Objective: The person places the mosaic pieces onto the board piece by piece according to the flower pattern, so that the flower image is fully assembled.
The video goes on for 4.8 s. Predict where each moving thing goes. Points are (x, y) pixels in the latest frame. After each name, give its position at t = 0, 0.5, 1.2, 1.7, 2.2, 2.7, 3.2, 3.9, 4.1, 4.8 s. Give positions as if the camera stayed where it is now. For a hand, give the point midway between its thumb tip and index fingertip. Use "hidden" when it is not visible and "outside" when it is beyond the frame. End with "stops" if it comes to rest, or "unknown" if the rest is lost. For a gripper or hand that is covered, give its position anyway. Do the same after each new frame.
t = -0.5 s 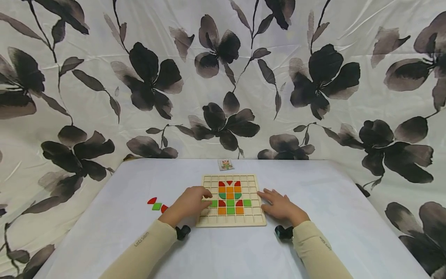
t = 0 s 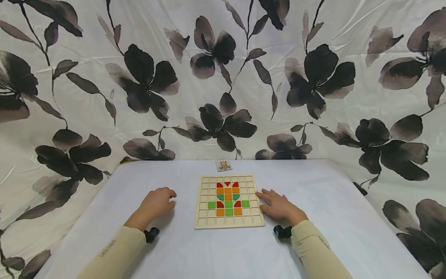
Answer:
red quarter-circle mosaic piece: hidden hidden (151, 202) (152, 200) (171, 199) (195, 205) (207, 210) (212, 210) stops
left hand: (169, 199) (154, 204) (148, 204) (148, 202) (170, 200) (191, 205) (203, 211) (207, 211) stops

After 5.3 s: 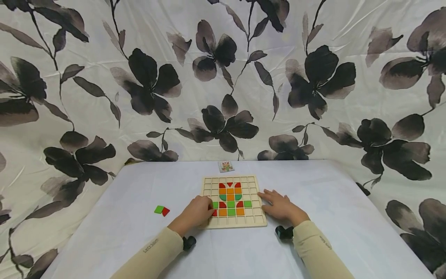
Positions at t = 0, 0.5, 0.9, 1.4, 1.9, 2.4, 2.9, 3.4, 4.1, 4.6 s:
red quarter-circle mosaic piece: (165, 212) (165, 212) (165, 211) (166, 210) (167, 210) (179, 209) (193, 211) (213, 211) (239, 210) (247, 209)
left hand: (208, 211) (205, 210) (182, 206) (161, 210) (162, 212) (174, 210) (189, 212) (208, 212) (232, 211) (240, 210)

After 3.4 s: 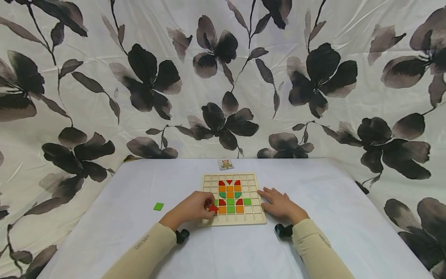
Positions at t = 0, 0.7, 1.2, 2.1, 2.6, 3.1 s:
red quarter-circle mosaic piece: (213, 208) (239, 207) (247, 207) stops
left hand: (208, 209) (232, 209) (239, 208) (240, 207) (213, 200) (157, 200)

